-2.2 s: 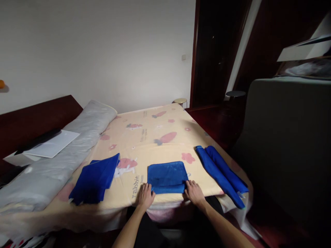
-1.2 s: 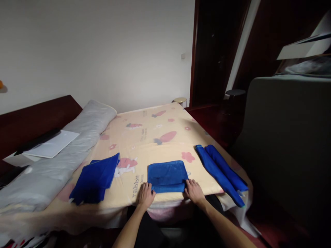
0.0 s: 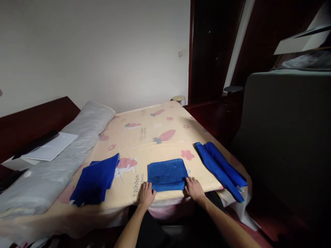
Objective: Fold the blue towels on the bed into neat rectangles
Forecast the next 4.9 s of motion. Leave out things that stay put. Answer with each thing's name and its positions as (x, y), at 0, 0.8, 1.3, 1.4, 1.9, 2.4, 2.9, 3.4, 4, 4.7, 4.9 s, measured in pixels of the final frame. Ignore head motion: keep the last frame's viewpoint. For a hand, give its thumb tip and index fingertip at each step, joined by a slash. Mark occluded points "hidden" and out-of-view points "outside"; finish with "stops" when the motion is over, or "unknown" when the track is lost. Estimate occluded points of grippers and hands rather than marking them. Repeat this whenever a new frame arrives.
left hand: (152, 189)/(152, 186) (152, 189)/(152, 186) (152, 189)/(152, 186) (152, 190)/(152, 186) (151, 190)/(151, 186) (161, 197)/(167, 185) (156, 192)/(156, 182) (160, 196)/(162, 184) (157, 196)/(162, 185) (163, 200)/(168, 188) (162, 198)/(164, 188)
right hand: (187, 185)/(186, 182) (187, 185)/(186, 182) (187, 185)/(186, 181) (187, 185)/(186, 181) (188, 182)/(189, 182) (179, 195)/(172, 185) (186, 191)/(180, 180) (182, 194)/(175, 183) (187, 188)/(180, 182) (180, 198)/(173, 188) (180, 196)/(175, 186)

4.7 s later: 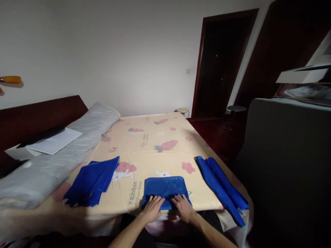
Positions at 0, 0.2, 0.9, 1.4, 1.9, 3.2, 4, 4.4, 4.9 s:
left hand: (160, 212)/(165, 200) (158, 210)/(161, 199) (156, 208)/(161, 200) (152, 206)/(152, 194) (157, 207)/(161, 199) (156, 203)/(162, 195) (151, 199)/(156, 194) (155, 207)/(157, 196) (156, 207)/(158, 197)
right hand: (178, 212)/(171, 200) (178, 210)/(173, 199) (177, 208)/(172, 201) (184, 205)/(179, 193) (180, 207)/(175, 199) (180, 204)/(174, 199) (181, 201)/(176, 196) (180, 206)/(176, 198) (180, 206)/(176, 198)

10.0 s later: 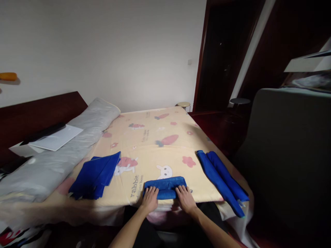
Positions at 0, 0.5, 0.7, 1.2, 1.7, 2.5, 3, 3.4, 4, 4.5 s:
blue towel: (165, 188) (165, 188) (165, 188) (166, 188) (165, 188) (166, 189) (166, 189) (165, 186) (163, 186) (162, 176)
left hand: (156, 200)/(158, 189) (156, 200)/(158, 189) (156, 200)/(158, 189) (156, 200)/(158, 189) (156, 200)/(158, 189) (155, 202)/(157, 192) (151, 197)/(151, 190) (161, 195)/(164, 191) (146, 192)/(151, 182) (158, 189)/(158, 181)
right hand: (178, 198)/(176, 190) (179, 199)/(176, 190) (178, 199)/(176, 190) (178, 199)/(176, 190) (179, 199)/(176, 191) (180, 197)/(176, 192) (183, 194)/(178, 187) (172, 196)/(166, 189) (182, 188)/(175, 179) (162, 170)/(160, 161)

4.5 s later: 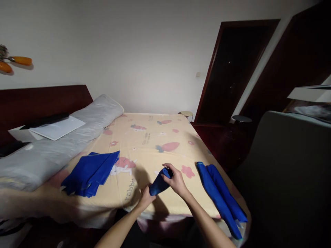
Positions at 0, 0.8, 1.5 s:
blue towel: (161, 182) (177, 180) (219, 156)
left hand: (155, 196)/(154, 187) (157, 206)/(158, 193) (146, 198)/(150, 190)
right hand: (164, 176)/(162, 167) (178, 167)/(181, 166) (227, 159)/(232, 156)

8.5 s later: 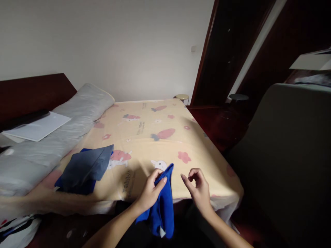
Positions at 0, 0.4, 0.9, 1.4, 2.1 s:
royal blue towel: (162, 203) (173, 190) (171, 188) (170, 187) (164, 189)
left hand: (167, 177)/(166, 179) (175, 198)/(176, 188) (172, 190)/(174, 183) (163, 173)/(160, 175) (134, 173)/(144, 168)
right hand: (183, 174)/(188, 177) (171, 187)/(169, 191) (173, 189)/(173, 190) (185, 175)/(186, 181) (192, 170)/(193, 176)

